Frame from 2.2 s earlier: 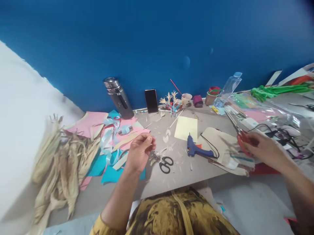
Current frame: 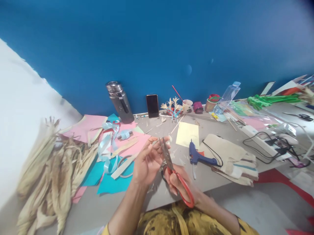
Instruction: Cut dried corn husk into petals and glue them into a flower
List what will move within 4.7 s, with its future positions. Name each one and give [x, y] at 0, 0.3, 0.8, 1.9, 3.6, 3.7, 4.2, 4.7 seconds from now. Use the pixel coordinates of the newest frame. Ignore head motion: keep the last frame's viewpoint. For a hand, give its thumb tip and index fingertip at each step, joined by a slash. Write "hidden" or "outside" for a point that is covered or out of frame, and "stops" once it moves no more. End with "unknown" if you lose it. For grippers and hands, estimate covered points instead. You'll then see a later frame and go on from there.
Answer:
red-handled scissors: [174, 172] [172, 173] [171, 170] [205, 154] [229, 145] stops
thin wire stem: [158, 143] [160, 146] [161, 148] hidden [184, 174] [185, 176] [178, 172] [187, 164]
left hand: [155, 145]/[157, 139] [157, 144]/[165, 140] [158, 147]/[166, 144] [152, 145]/[155, 143] [142, 141]/[142, 137] [145, 148]/[147, 145] [168, 178]/[170, 185] [173, 170]/[173, 175]
right hand: [173, 175]/[170, 182] [172, 175]/[169, 183] [170, 174]/[168, 179] [201, 156]/[206, 154] [187, 172]/[185, 175] [186, 172]/[185, 177] [178, 171]/[179, 173] [191, 154]/[190, 159]

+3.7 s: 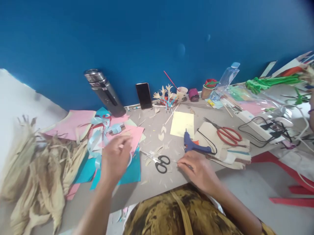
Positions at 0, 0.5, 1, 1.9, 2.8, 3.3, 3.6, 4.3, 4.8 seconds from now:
flat corn husk strip: [115, 161] [115, 161] [115, 161] [115, 161] [115, 161] [115, 161] [115, 161] [123, 152] [151, 162]
small corn husk petal: hidden hidden hidden hidden [154, 144] [151, 155] [149, 155] hidden hidden
thin wire stem: [178, 166] [170, 164] [179, 155] hidden hidden hidden hidden hidden hidden
left hand: [135, 142]/[136, 139] [160, 170]/[162, 177] [166, 161]/[166, 167] [152, 146]/[154, 151] [155, 147]/[153, 152] [152, 154]/[152, 160] [153, 157]/[151, 162] [120, 160]/[123, 157] [154, 160]/[150, 163]
right hand: [178, 163]/[178, 167] [170, 163]/[171, 165] [184, 145]/[183, 150] [199, 130]/[198, 132] [179, 143]/[176, 148] [153, 158]/[157, 165] [152, 162]/[157, 168] [156, 153]/[158, 158] [151, 153]/[157, 155]

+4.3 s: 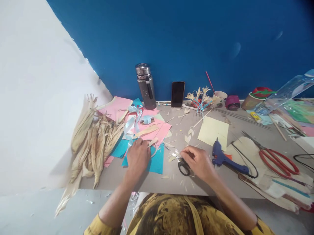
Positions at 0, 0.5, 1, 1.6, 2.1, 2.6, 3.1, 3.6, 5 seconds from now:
flat corn husk strip: [152, 142] [181, 160] [189, 151] [184, 148] [183, 170] [186, 153] [172, 151] [170, 159] [179, 167]
left hand: [147, 148]/[150, 146] [184, 159]/[177, 160] [179, 153]/[178, 156] [172, 147]/[178, 155] [189, 163]/[188, 169] [176, 158]/[177, 169] [175, 153]/[172, 145] [181, 157]/[182, 165] [179, 161]/[178, 163]
right hand: [183, 153]/[184, 159] [184, 151]/[186, 155] [198, 143]/[201, 150] [194, 158]/[192, 157] [188, 154]/[185, 152] [196, 144]/[194, 148] [188, 154]/[187, 159] [189, 157]/[183, 158] [184, 163]/[183, 164]

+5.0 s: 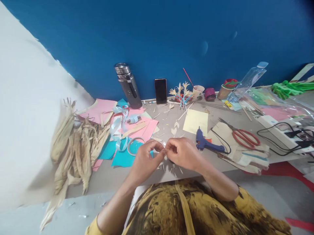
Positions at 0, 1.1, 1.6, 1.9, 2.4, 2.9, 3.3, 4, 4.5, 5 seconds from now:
flat corn husk strip: [165, 155] [165, 157] [164, 152] [173, 138] [167, 140] [169, 137] [179, 134] [177, 140] [173, 151] [163, 142]
left hand: [164, 150]/[163, 152] [164, 142]/[162, 144] [160, 140]/[160, 142] [118, 139]/[118, 141] [162, 138]/[166, 139] [161, 143]/[162, 147] [152, 143]/[153, 150] [173, 145]/[170, 150] [176, 155]/[170, 156] [171, 145]/[173, 147]
right hand: [169, 152]/[169, 153] [169, 137]/[169, 145] [169, 137]/[175, 145] [178, 128]/[181, 134] [168, 134]/[169, 135] [174, 133]/[175, 136] [193, 138]/[193, 138] [178, 145]/[174, 129] [173, 152]/[171, 145] [176, 145]/[178, 143]

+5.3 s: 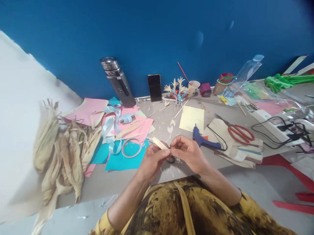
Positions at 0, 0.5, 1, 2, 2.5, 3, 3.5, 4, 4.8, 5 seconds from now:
black-handled scissors: [170, 159] [170, 159] [170, 159] [170, 159] [170, 159] [170, 159] [170, 159] [166, 153] [165, 155] [168, 156]
flat corn husk strip: [160, 144] [163, 153] [162, 150] [161, 147] [164, 150] [165, 140] [159, 142] [140, 140] [152, 129] [152, 130]
left hand: [171, 150]/[168, 152] [160, 151]/[157, 154] [172, 153]/[168, 159] [172, 149]/[169, 157] [169, 146]/[164, 157] [163, 142]/[169, 148] [157, 141]/[163, 147] [144, 146]/[143, 148] [155, 141]/[154, 144] [157, 140]/[154, 143]
right hand: [169, 152]/[173, 148] [175, 156]/[179, 153] [168, 157]/[173, 154] [170, 157]/[175, 153] [171, 159]/[176, 151] [172, 147]/[177, 147] [165, 152]/[171, 151] [172, 155]/[172, 153] [168, 161]/[165, 164] [168, 163]/[169, 165]

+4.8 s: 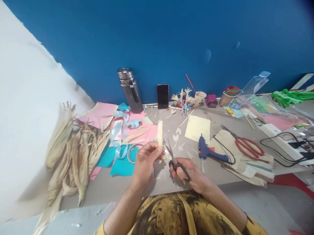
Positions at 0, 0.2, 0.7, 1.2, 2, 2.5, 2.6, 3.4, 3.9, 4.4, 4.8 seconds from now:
flat corn husk strip: [160, 136] [161, 137] [152, 140] [157, 145] [157, 145] [160, 143] [161, 143] [166, 141] [167, 141] [166, 144] [169, 139]
left hand: [162, 148]/[161, 152] [165, 148]/[161, 150] [161, 144]/[157, 146] [163, 146]/[162, 149] [163, 146]/[163, 147] [165, 149]/[162, 147] [166, 150]/[162, 148] [171, 153]/[168, 154] [169, 153]/[167, 153] [167, 152]/[165, 153] [167, 151]/[165, 153]
right hand: [176, 170]/[171, 173] [175, 172]/[175, 174] [177, 176]/[172, 176] [168, 176]/[174, 176] [170, 171]/[176, 176] [180, 174]/[173, 180] [179, 175]/[173, 181] [176, 172]/[177, 180] [174, 173]/[178, 180] [173, 172]/[180, 180] [176, 172]/[176, 180]

